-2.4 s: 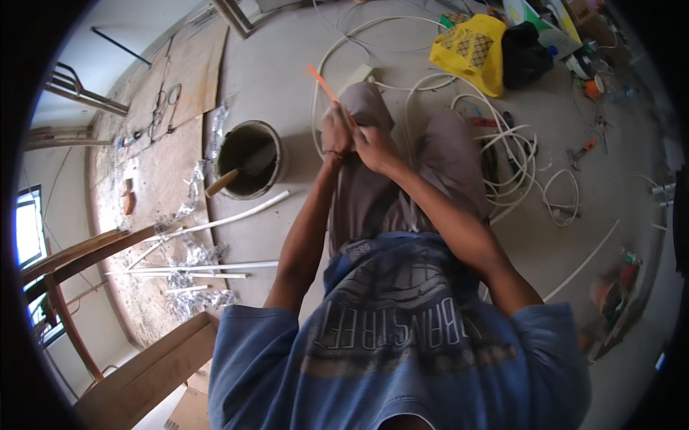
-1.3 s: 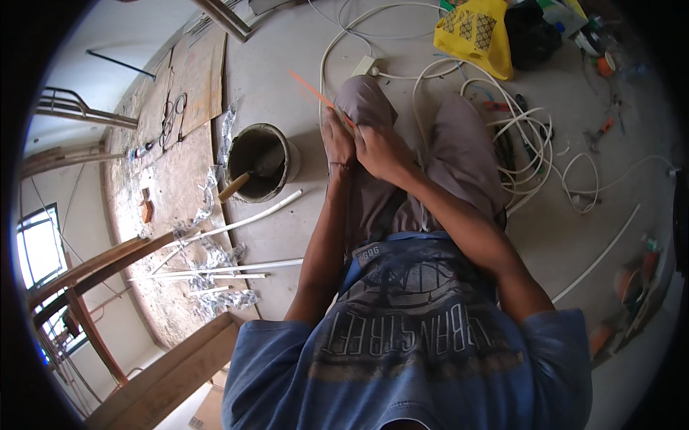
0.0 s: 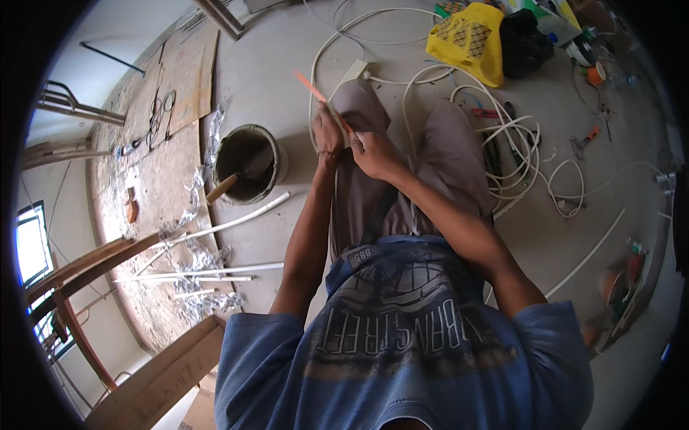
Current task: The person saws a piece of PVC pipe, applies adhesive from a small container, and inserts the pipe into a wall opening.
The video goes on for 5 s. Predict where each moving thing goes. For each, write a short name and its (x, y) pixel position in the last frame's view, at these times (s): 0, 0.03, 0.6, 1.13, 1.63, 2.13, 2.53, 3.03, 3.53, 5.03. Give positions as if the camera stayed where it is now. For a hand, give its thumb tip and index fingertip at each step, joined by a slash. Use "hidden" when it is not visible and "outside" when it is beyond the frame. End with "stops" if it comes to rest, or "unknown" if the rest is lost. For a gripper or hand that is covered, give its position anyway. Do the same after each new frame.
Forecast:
orange hacksaw blade: (325, 102) (327, 104) (339, 121) (342, 125) (339, 113) (332, 102) (344, 140) (339, 123) (327, 111) (343, 131)
left hand: (318, 103)/(338, 116) (318, 103)/(337, 116) (315, 102)/(336, 117) (316, 102)/(335, 115) (322, 103)/(341, 118) (345, 109)/(344, 118) (320, 109)/(327, 114) (318, 105)/(337, 117) (309, 105)/(331, 113) (312, 101)/(334, 112)
right hand: (359, 151)/(358, 147) (356, 148)/(355, 145) (364, 161)/(362, 160) (365, 162)/(367, 172) (365, 156)/(369, 166) (355, 144)/(360, 150) (363, 180)/(366, 190) (363, 161)/(364, 168) (355, 152)/(360, 160) (370, 174)/(371, 179)

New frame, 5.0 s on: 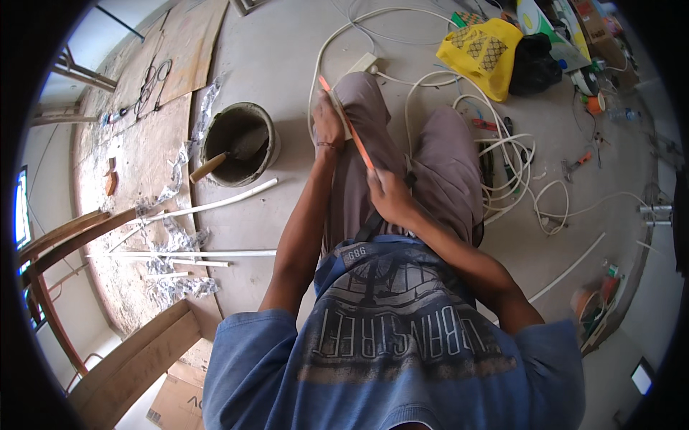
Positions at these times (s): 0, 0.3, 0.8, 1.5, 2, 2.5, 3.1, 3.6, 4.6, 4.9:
orange hacksaw blade: (348, 123) (345, 115) (350, 122) (349, 104) (339, 90) (340, 91) (343, 89) (355, 98) (474, 207) (490, 227)
short white PVC pipe piece: (341, 116) (342, 116) (343, 114) (350, 113) (342, 111) (341, 110) (345, 108) (363, 107) (297, 125) (336, 115)
left hand: (317, 88)/(337, 102) (320, 90)/(344, 105) (319, 87)/(341, 103) (324, 88)/(345, 103) (316, 91)/(340, 102) (319, 93)/(344, 96) (321, 91)/(340, 99) (338, 88)/(358, 96) (287, 99)/(307, 96) (344, 83)/(349, 88)
right hand: (369, 169)/(368, 174) (364, 161)/(362, 161) (370, 170)/(370, 175) (367, 148)/(366, 153) (360, 139)/(360, 142) (360, 142)/(361, 139) (359, 139)/(362, 145) (374, 146)/(377, 154) (492, 215)/(483, 222) (477, 251)/(468, 253)

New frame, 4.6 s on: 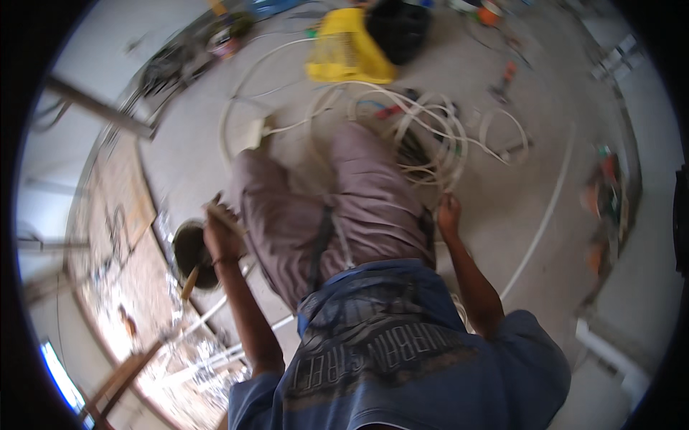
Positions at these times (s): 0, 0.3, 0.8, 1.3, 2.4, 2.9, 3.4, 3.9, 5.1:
orange hacksaw blade: (426, 194) (456, 200) (275, 159) (204, 144) (200, 219) (78, 293) (61, 184) (41, 200) (81, 319)
short white PVC pipe piece: (226, 220) (244, 200) (263, 165) (176, 133) (202, 239) (91, 302) (65, 293) (71, 335) (98, 333)
red utility knife: (392, 110) (392, 110) (392, 110) hidden (207, 137) (80, 213) (75, 142) (48, 171) (81, 309)
left hand: (206, 205)/(221, 192) (233, 171)/(243, 170) (280, 152)/(281, 152) (198, 116)/(202, 106) (186, 212)/(208, 204) (73, 282)/(87, 266) (59, 286)/(63, 277) (71, 342)/(73, 339) (94, 330)/(98, 330)
right hand: (446, 192)/(443, 202) (455, 230)/(449, 235) (316, 160)/(315, 162) (363, 119)/(365, 115) (159, 141)/(171, 141) (58, 266)/(72, 251) (60, 164)/(67, 158) (40, 185)/(43, 179) (79, 317)/(81, 317)

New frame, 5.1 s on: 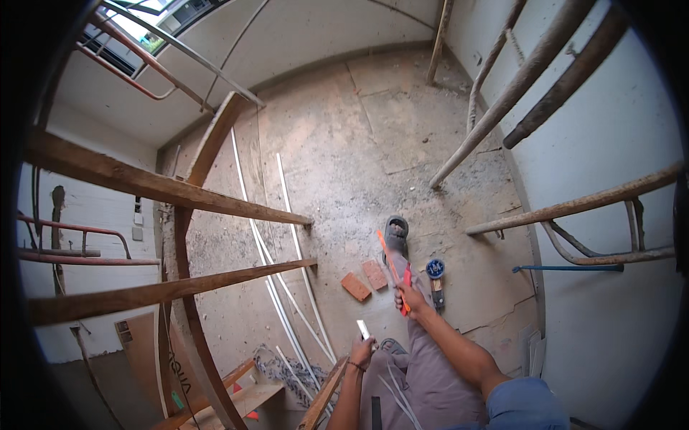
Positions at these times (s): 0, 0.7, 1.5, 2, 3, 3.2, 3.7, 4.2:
orange hacksaw blade: (391, 266) (401, 193) (392, 103) (405, 106) outside (447, 4) (402, 66) (389, 96)
short white PVC pipe piece: (366, 333) (362, 169) (354, 82) (409, 33) outside outside hidden hidden
red utility knife: (407, 288) (411, 204) (391, 116) (404, 117) outside (445, 4) (393, 70) (379, 103)
left hand: (374, 337)/(370, 332) (363, 165)/(367, 168) (354, 79)/(358, 86) (407, 28)/(413, 38) outside outside unknown
right hand: (397, 284)/(396, 289) (399, 202)/(401, 207) (384, 110)/(381, 118) (402, 109)/(397, 116) outside/(441, 5) (448, 1)/(444, 8) (399, 70)/(395, 75) (377, 97)/(374, 105)

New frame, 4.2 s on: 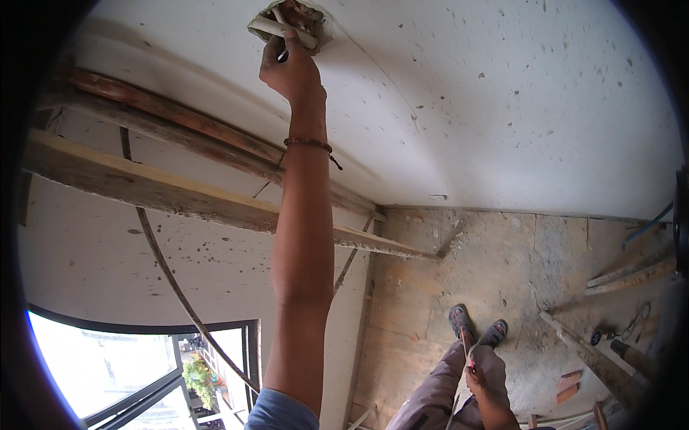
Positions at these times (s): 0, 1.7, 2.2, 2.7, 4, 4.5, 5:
orange hacksaw blade: (465, 348) (465, 333) (467, 352) hidden (482, 284) (478, 285) (473, 277)
short white PVC pipe piece: (284, 31) (348, 163) (438, 329) (441, 343) (452, 289) (453, 289) (444, 288)
red utility knife: (472, 364) (471, 347) (467, 381) hidden (483, 302) (487, 303) (504, 298)
left hand: (293, 29)/(291, 30) (323, 150)/(343, 133) (438, 316)/(446, 315) (437, 337)/(445, 331) (449, 282)/(457, 287) (452, 281)/(459, 285) (445, 279)/(452, 281)
right hand: (467, 367)/(470, 368) (462, 343)/(465, 338) (461, 377)/(468, 371) (446, 417)/(456, 416) (484, 304)/(488, 301) (486, 299)/(491, 297) (478, 290)/(481, 287)

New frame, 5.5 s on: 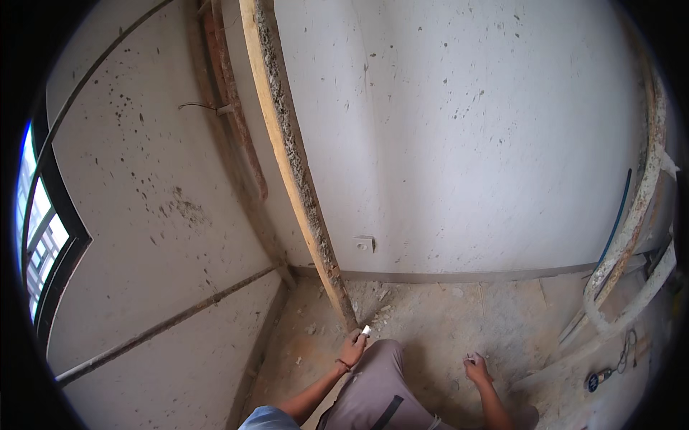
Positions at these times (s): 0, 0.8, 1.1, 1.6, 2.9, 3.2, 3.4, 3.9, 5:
orange hacksaw blade: (414, 356) (390, 341) (370, 358) (371, 352) (418, 367) (411, 368) (411, 351) (407, 365) (430, 363)
short white PVC pipe piece: (363, 335) (371, 363) (367, 373) (373, 369) (410, 367) (403, 368) (405, 369) (399, 369) (421, 365)
left hand: (367, 337)/(369, 340) (374, 365)/(368, 365) (370, 373)/(366, 374) (376, 367)/(372, 370) (415, 365)/(409, 366) (408, 364)/(403, 367) (411, 366)/(408, 370) (405, 365)/(401, 369) (421, 370)/(415, 365)
right hand: (465, 361)/(465, 358) (405, 380)/(402, 376) (385, 393)/(390, 389) (382, 387)/(386, 385) (416, 397)/(416, 396) (409, 390)/(410, 389) (410, 381)/(413, 378) (411, 403)/(413, 400) (425, 388)/(425, 387)

